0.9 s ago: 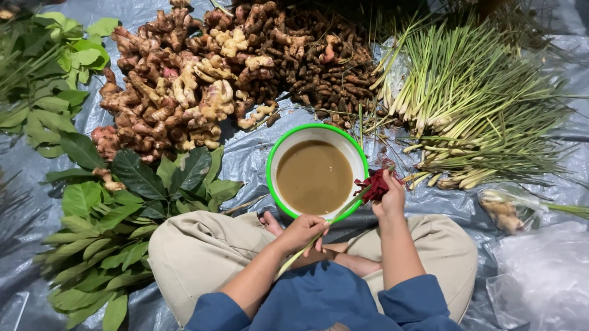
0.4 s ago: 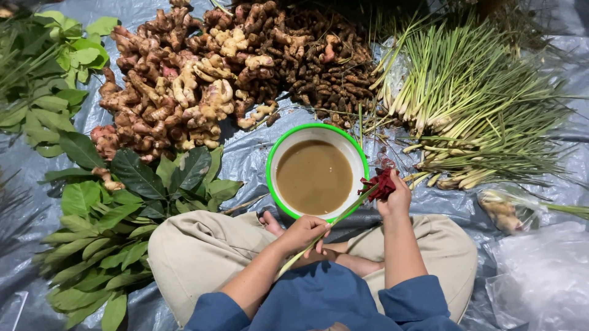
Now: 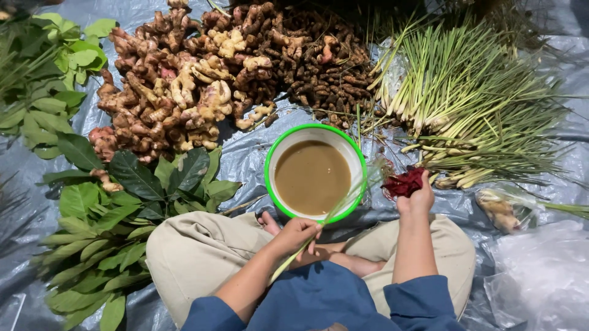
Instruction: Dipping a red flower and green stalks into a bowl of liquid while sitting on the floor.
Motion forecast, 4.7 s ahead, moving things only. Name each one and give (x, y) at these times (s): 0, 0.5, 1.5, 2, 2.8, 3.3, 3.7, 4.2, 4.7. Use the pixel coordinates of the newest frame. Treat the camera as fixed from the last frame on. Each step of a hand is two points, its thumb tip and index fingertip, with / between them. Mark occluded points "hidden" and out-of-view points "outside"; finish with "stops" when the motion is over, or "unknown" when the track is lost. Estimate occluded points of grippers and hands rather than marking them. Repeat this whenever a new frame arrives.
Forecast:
green lemongrass stalk: (323, 222) (305, 200) (319, 202) (316, 207) (321, 212) (322, 214) (322, 217) (322, 221) (323, 225)
crumpled red flower-like cloth: (403, 183) (341, 194) (316, 221) (319, 217) (331, 205) (337, 200) (341, 199) (351, 193) (357, 191)
left hand: (320, 227)/(320, 238) (302, 204)/(308, 214) (309, 209)/(313, 219) (314, 208)/(315, 219) (319, 215)/(317, 227) (320, 218)/(318, 229) (320, 219)/(319, 231) (322, 224)/(321, 235) (324, 226)/(322, 237)
right hand: (427, 169)/(418, 171) (355, 178)/(348, 183) (313, 206)/(309, 208) (317, 202)/(312, 205) (334, 190)/(330, 191) (342, 186)/(338, 185) (347, 183)/(342, 183) (357, 178)/(353, 181) (365, 175)/(362, 178)

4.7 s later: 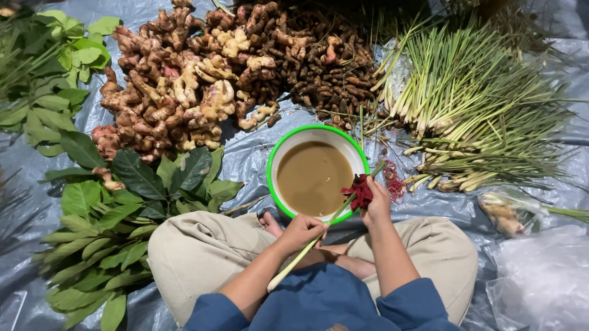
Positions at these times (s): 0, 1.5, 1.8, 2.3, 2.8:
green lemongrass stalk: (326, 226) (327, 234) (327, 235) (313, 221) (309, 207)
crumpled red flower-like cloth: (360, 192) (377, 187) (378, 187) (383, 185) (323, 210)
left hand: (327, 226)/(325, 238) (330, 235)/(325, 247) (329, 236)/(324, 248) (315, 218)/(317, 229) (309, 207)/(311, 219)
right hand: (368, 176)/(365, 180) (390, 174)/(385, 177) (393, 172)/(388, 176) (405, 170)/(393, 171) (328, 196)/(322, 197)

